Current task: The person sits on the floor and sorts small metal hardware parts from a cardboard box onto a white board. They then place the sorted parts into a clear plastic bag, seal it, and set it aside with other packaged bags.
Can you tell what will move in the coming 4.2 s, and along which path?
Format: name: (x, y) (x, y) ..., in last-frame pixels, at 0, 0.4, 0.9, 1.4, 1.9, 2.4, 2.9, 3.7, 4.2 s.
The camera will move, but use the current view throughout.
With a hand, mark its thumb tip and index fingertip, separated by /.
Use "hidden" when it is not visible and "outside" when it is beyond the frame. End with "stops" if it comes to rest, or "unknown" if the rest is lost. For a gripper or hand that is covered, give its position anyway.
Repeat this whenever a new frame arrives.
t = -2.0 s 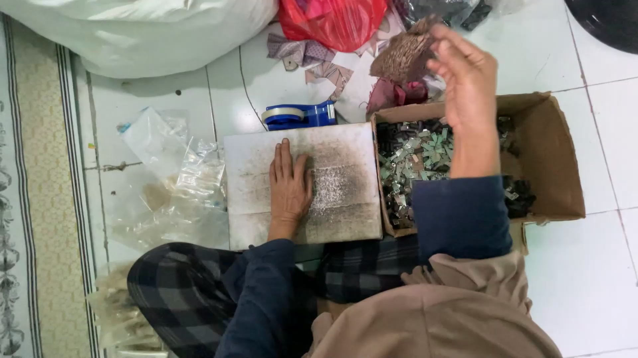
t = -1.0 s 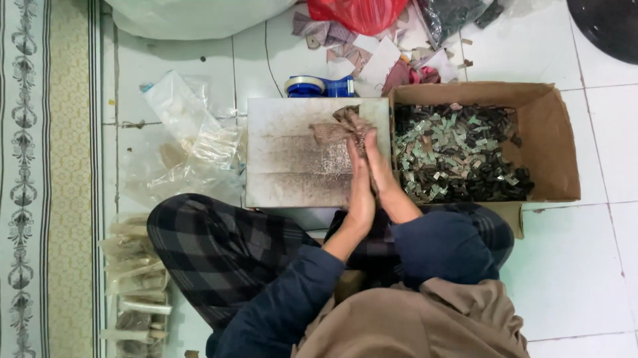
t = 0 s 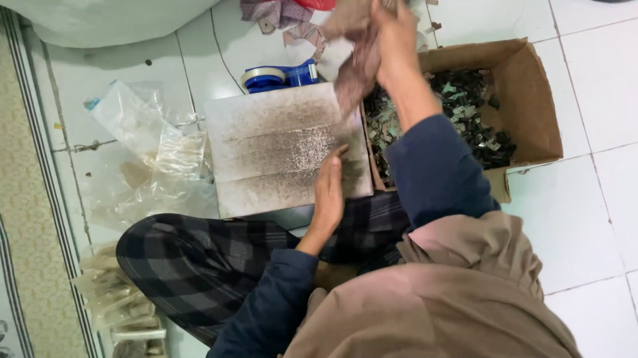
brown patterned cloth: (357, 45) (402, 17) stops
long curved metal plate: hidden hidden hidden hidden hidden (410, 111) (412, 102) (327, 107) (374, 92)
small perforated metal plate: hidden hidden hidden hidden hidden hidden hidden (314, 116) (365, 102)
left hand: (336, 161)/(349, 148) (337, 145)/(354, 138) (386, 143)/(385, 123) (387, 144)/(384, 124) (387, 140)/(387, 134) (393, 136)/(394, 129) (399, 135)/(397, 120) (304, 125)/(303, 120) (356, 115)/(354, 102)
right hand: (373, 4)/outside (431, 21)/(441, 9) (416, 120)/(414, 114) (415, 117)/(413, 114) (434, 123)/(437, 116) (416, 121)/(410, 121) (418, 110)/(412, 109) (329, 125)/(324, 118) (372, 110)/(370, 100)

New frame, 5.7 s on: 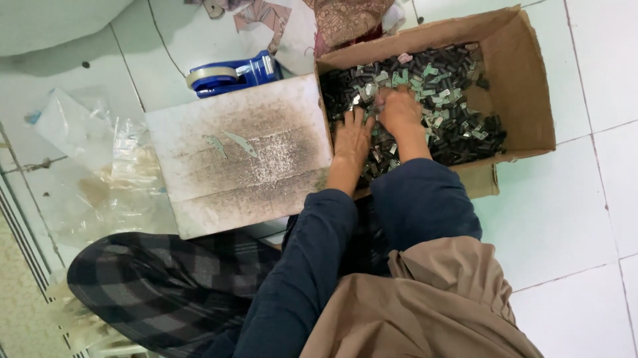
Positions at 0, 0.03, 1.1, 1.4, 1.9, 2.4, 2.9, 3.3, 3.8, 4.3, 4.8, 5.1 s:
tapered perforated metal plate: hidden hidden (380, 86) (361, 79) (362, 87) (354, 91) (252, 142) (235, 151) (226, 150) stops
left hand: (363, 132)/(369, 122) (364, 131)/(369, 122) (376, 100)/(382, 94) (359, 101)/(367, 81) (363, 86)/(364, 83) (354, 94)/(360, 95) (242, 148)/(244, 138) (233, 147)/(221, 131) (368, 121)/(380, 106) (361, 121)/(360, 112) (363, 127)/(369, 118) (369, 109)/(377, 95)
right hand: (384, 112)/(381, 105) (384, 112)/(382, 105) (386, 95)/(386, 89) (404, 81)/(404, 76) (388, 92)/(385, 87) (368, 117)/(369, 117) (302, 134)/(294, 129) (271, 150)/(262, 137) (396, 127)/(389, 124) (388, 125)/(385, 129) (385, 112)/(378, 108) (445, 98)/(451, 91)

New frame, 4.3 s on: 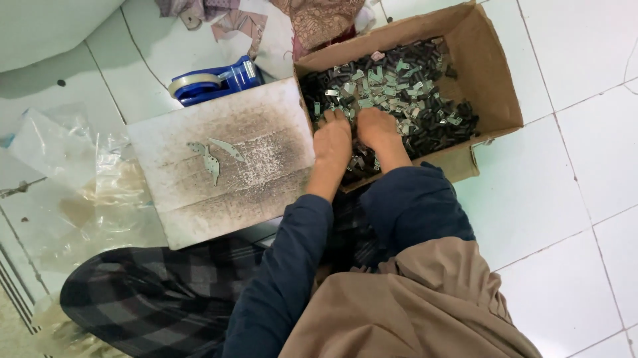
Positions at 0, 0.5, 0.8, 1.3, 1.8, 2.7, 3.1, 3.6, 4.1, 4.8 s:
left hand: (339, 125)/(338, 117) (342, 130)/(347, 121) (345, 112)/(351, 99) (341, 105)/(341, 95) (331, 105)/(329, 96) (335, 108)/(334, 99) (336, 107)/(335, 98) (339, 107)/(338, 98) stops
right hand: (366, 127)/(363, 131) (360, 114)/(354, 110) (415, 98)/(420, 91) (378, 128)/(383, 107) (352, 113)/(339, 99) (325, 148)/(329, 123) (349, 117)/(345, 95) (349, 126)/(351, 91) (371, 122)/(374, 90) (343, 132)/(333, 120)

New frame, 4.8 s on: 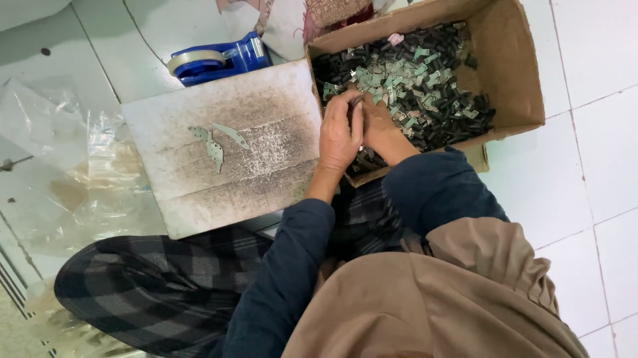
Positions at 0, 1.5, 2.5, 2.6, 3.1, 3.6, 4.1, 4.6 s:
flat gray metal plate: (356, 99) (338, 84) (337, 87) (338, 87) (339, 88) (342, 88) (341, 100) (249, 144)
narrow shiny metal plate: hidden hidden hidden hidden hidden hidden (371, 94) (284, 149)
left hand: (359, 104)/(360, 94) (341, 99)/(337, 88) (342, 101)/(338, 91) (342, 100)/(338, 90) (341, 99)/(337, 88) (342, 102)/(339, 91) (345, 117)/(345, 108) (253, 161)/(240, 145)
right hand: (354, 125)/(344, 110) (350, 116)/(339, 100) (392, 103)/(383, 79) (396, 100)/(381, 76) (351, 110)/(345, 114) (367, 98)/(365, 96) (379, 96)/(374, 68) (287, 155)/(272, 144)

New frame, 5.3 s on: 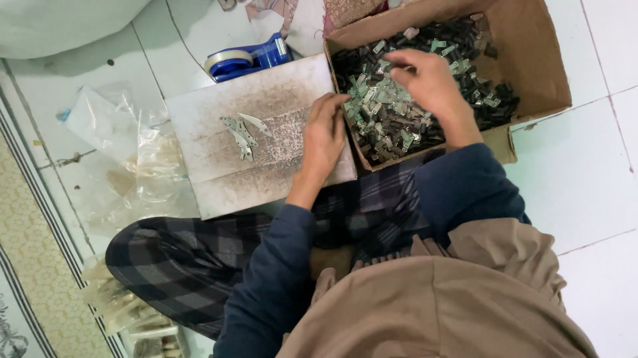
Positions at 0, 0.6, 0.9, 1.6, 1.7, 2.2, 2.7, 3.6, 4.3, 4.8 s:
left hand: (337, 115)/(348, 99) (363, 114)/(370, 106) (363, 113)/(371, 107) (366, 111)/(373, 108) (368, 109)/(374, 106) (370, 110)/(376, 108) (364, 112)/(373, 102) (355, 111)/(360, 93) stops
right hand: (393, 75)/(384, 57) (420, 115)/(431, 107) (418, 109)/(432, 100) (424, 95)/(417, 89) (414, 102)/(408, 88) (406, 105)/(407, 95) (391, 107)/(386, 91) (377, 125)/(369, 97) (396, 95)/(402, 81) (376, 131)/(366, 103)

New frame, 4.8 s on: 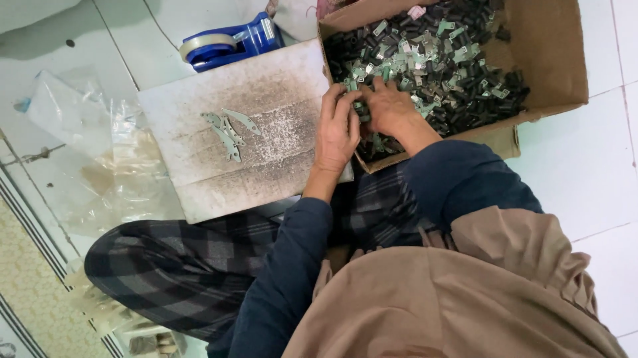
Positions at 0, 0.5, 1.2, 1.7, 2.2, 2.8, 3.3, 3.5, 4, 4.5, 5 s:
thin silver metal plate: hidden hidden hidden hidden hidden (371, 100) (372, 97) (369, 96) (374, 97) (372, 99) (347, 90)
left hand: (351, 106)/(361, 92) (350, 109)/(359, 94) (350, 110)/(360, 97) (352, 109)/(363, 101) (354, 109)/(364, 103) (355, 110)/(366, 102) (369, 112)/(370, 97) (373, 113)/(366, 94) (358, 105)/(359, 94) (357, 103)/(361, 94) (345, 95)/(349, 88)
right hand: (372, 123)/(362, 91) (372, 97)/(369, 79) (380, 94)/(385, 69) (372, 119)/(370, 115) (374, 130)/(374, 116) (379, 108)/(375, 103) (388, 99)/(375, 89) (388, 91)/(371, 79) (378, 81)/(370, 73) (372, 133)/(372, 132) (377, 129)/(367, 133)

